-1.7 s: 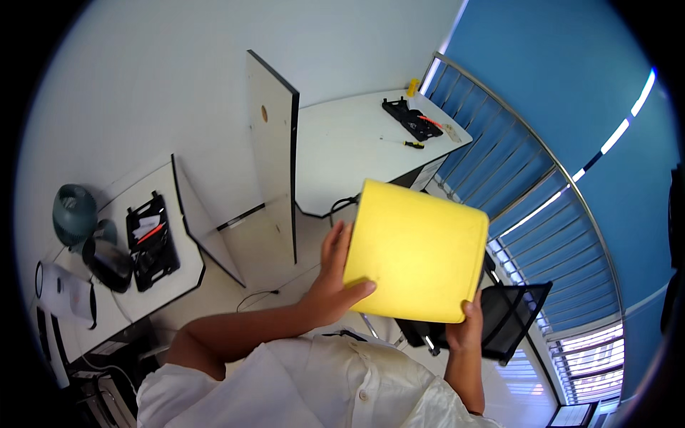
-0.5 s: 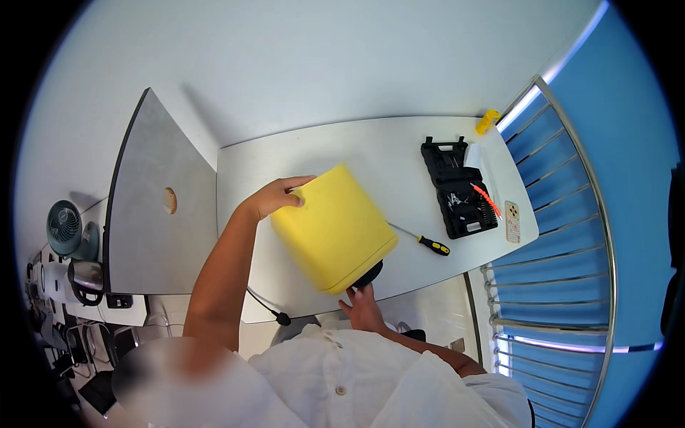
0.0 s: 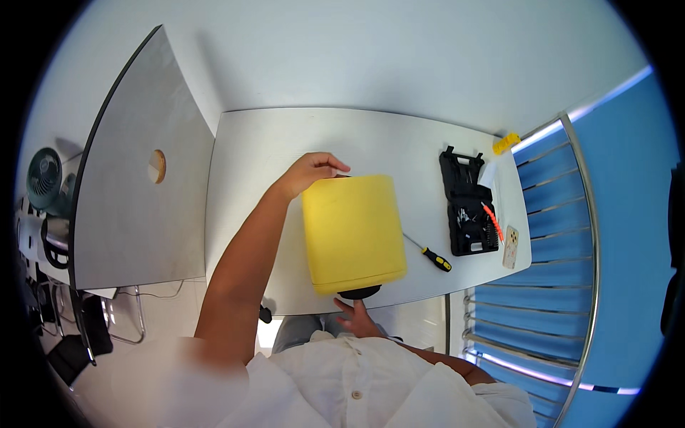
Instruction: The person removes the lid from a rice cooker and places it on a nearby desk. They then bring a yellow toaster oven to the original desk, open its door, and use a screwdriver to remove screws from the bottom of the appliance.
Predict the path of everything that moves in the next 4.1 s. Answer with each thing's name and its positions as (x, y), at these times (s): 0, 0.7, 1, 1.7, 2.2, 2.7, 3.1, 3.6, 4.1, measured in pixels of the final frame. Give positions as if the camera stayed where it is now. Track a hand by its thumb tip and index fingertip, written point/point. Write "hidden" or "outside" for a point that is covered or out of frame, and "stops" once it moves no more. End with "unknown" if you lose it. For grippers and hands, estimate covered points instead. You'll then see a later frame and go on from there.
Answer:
yellow toaster oven: (353, 234) (354, 226) (354, 226) (354, 226) (354, 226) (354, 226) (356, 226) (341, 177) (341, 180)
left hand: (334, 173)/(343, 169) (273, 374)/(266, 364) (275, 396)/(267, 396) (268, 361)/(259, 363) (268, 342)/(260, 348) (281, 341)/(267, 339) (321, 273)/(312, 234) (294, 209)/(291, 168) (303, 213)/(291, 173)
right hand: (339, 320)/(349, 284) (402, 363)/(408, 361) (400, 385)/(409, 381) (405, 342)/(407, 338) (403, 324)/(408, 321) (395, 322)/(398, 308) (378, 266)/(410, 237) (349, 216)/(347, 211) (348, 241)/(348, 243)

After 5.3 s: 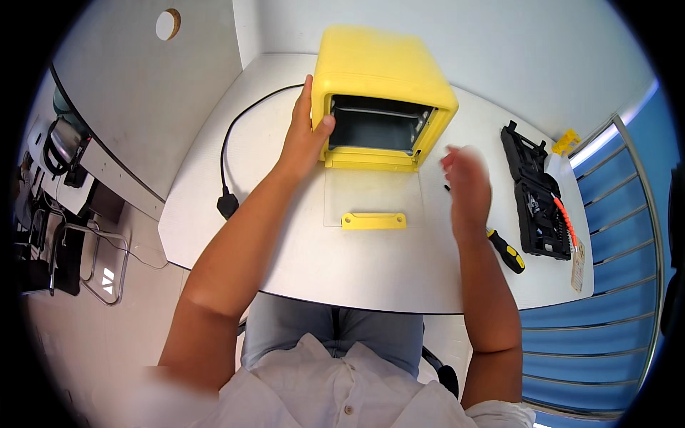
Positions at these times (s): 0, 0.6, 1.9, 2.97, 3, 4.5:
yellow toaster oven: (380, 102) (366, 103) (351, 104) (386, 104) (386, 104) (394, 94)
left hand: (328, 112)/(308, 83) (275, 95)/(309, 93) (263, 86)/(299, 81) (292, 80)/(324, 87) (291, 80)/(323, 87) (306, 89)/(328, 90)
right hand: (449, 165)/(443, 153) (420, 191)/(421, 151) (421, 202)/(417, 156) (434, 180)/(452, 137) (433, 180)/(452, 136) (438, 185)/(471, 131)

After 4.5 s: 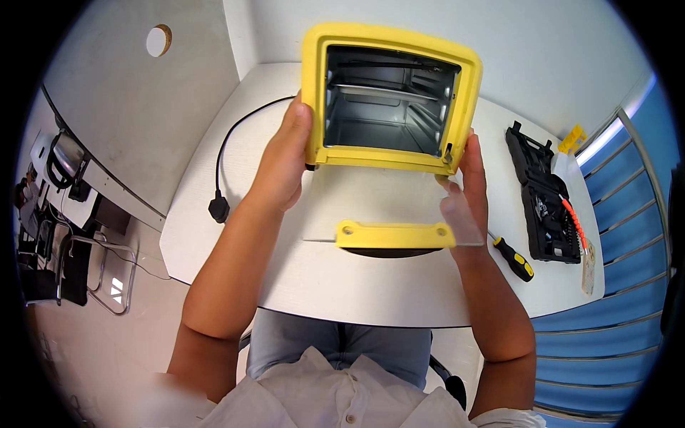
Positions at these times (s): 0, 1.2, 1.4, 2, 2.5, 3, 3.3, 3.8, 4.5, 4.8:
yellow toaster oven: (390, 101) (400, 102) (397, 103) (379, 103) (400, 93) (409, 94) (404, 91) (415, 102) stops
left hand: (297, 101)/(322, 100) (311, 112)/(319, 99) (303, 108)/(318, 96) (302, 100)/(310, 93) (330, 113)/(316, 88) (343, 122)/(328, 90) (295, 110)/(327, 87) (320, 130)/(342, 93) (309, 119)/(325, 88) (297, 122)/(326, 87)
right hand: (438, 195)/(472, 135) (471, 176)/(478, 136) (467, 181)/(475, 136) (449, 199)/(465, 144) (472, 188)/(482, 135) (471, 169)/(492, 134) (465, 174)/(490, 135) (474, 170)/(499, 141) (449, 196)/(484, 133) (454, 192)/(493, 136)

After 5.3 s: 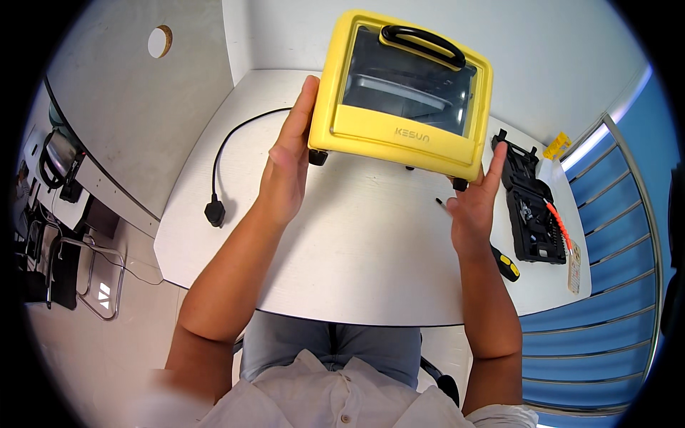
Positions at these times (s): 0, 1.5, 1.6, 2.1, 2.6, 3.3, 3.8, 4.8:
yellow toaster oven: (401, 96) (371, 121) (376, 116) (397, 111) (399, 115) (403, 122) (404, 117) (363, 107)
black and yellow screwdriver: (498, 257) (498, 257) (498, 257) (498, 257) (487, 245) (508, 249) (505, 251) (532, 216)
left hand: (268, 152)/(313, 82) (267, 109)/(258, 58) (281, 94)/(270, 49) (350, 103)/(314, 52) unknown
right hand: (447, 200)/(495, 145) (432, 220)/(478, 141) (434, 205)/(475, 130) (444, 151)/(470, 102) (488, 253)/(495, 223) (505, 274)/(518, 253) (503, 277)/(514, 258) (509, 245)/(511, 225)

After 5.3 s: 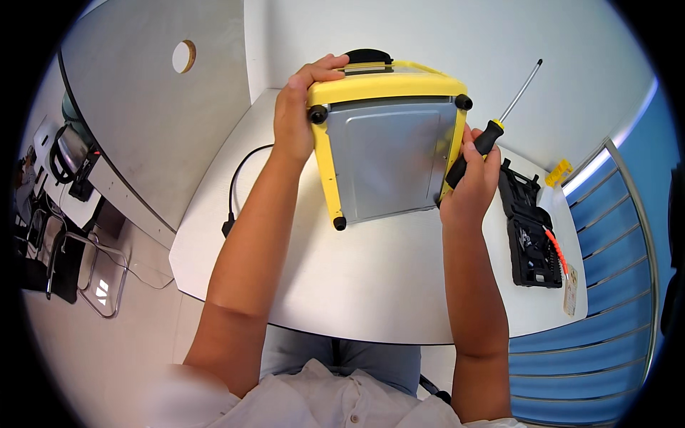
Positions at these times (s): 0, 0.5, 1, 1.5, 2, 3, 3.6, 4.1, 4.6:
black and yellow screwdriver: (496, 127) (483, 121) (532, 179) (540, 199) (556, 184) (586, 219) (569, 232) (571, 236) (566, 233)
left hand: (290, 74)/(345, 79) (323, 75)/(351, 83) (338, 83)/(359, 87) (327, 81)/(349, 84) (325, 84)/(347, 86) (451, 102)/(437, 95) (456, 109)/(448, 98) stops
right hand: (474, 145)/(474, 133) (472, 138)/(466, 125) (539, 215)/(544, 189) (537, 238)/(545, 212) (553, 223)/(558, 197) (544, 228)/(569, 205) (538, 260)/(559, 241) (546, 255)/(567, 225) (545, 252)/(559, 226)

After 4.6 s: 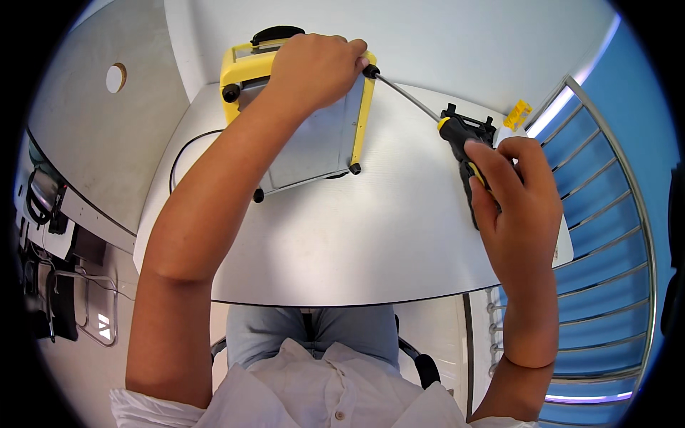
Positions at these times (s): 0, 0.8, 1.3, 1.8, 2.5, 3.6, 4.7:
black and yellow screwdriver: (445, 126) (449, 146) (448, 145) (456, 121) (457, 121) stops
right hand: (478, 181)/(481, 143) (475, 193)/(478, 159) (465, 198)/(477, 166) (489, 157)/(494, 138) (499, 160)/(502, 134) (490, 163)/(495, 150) (499, 160)/(498, 149)

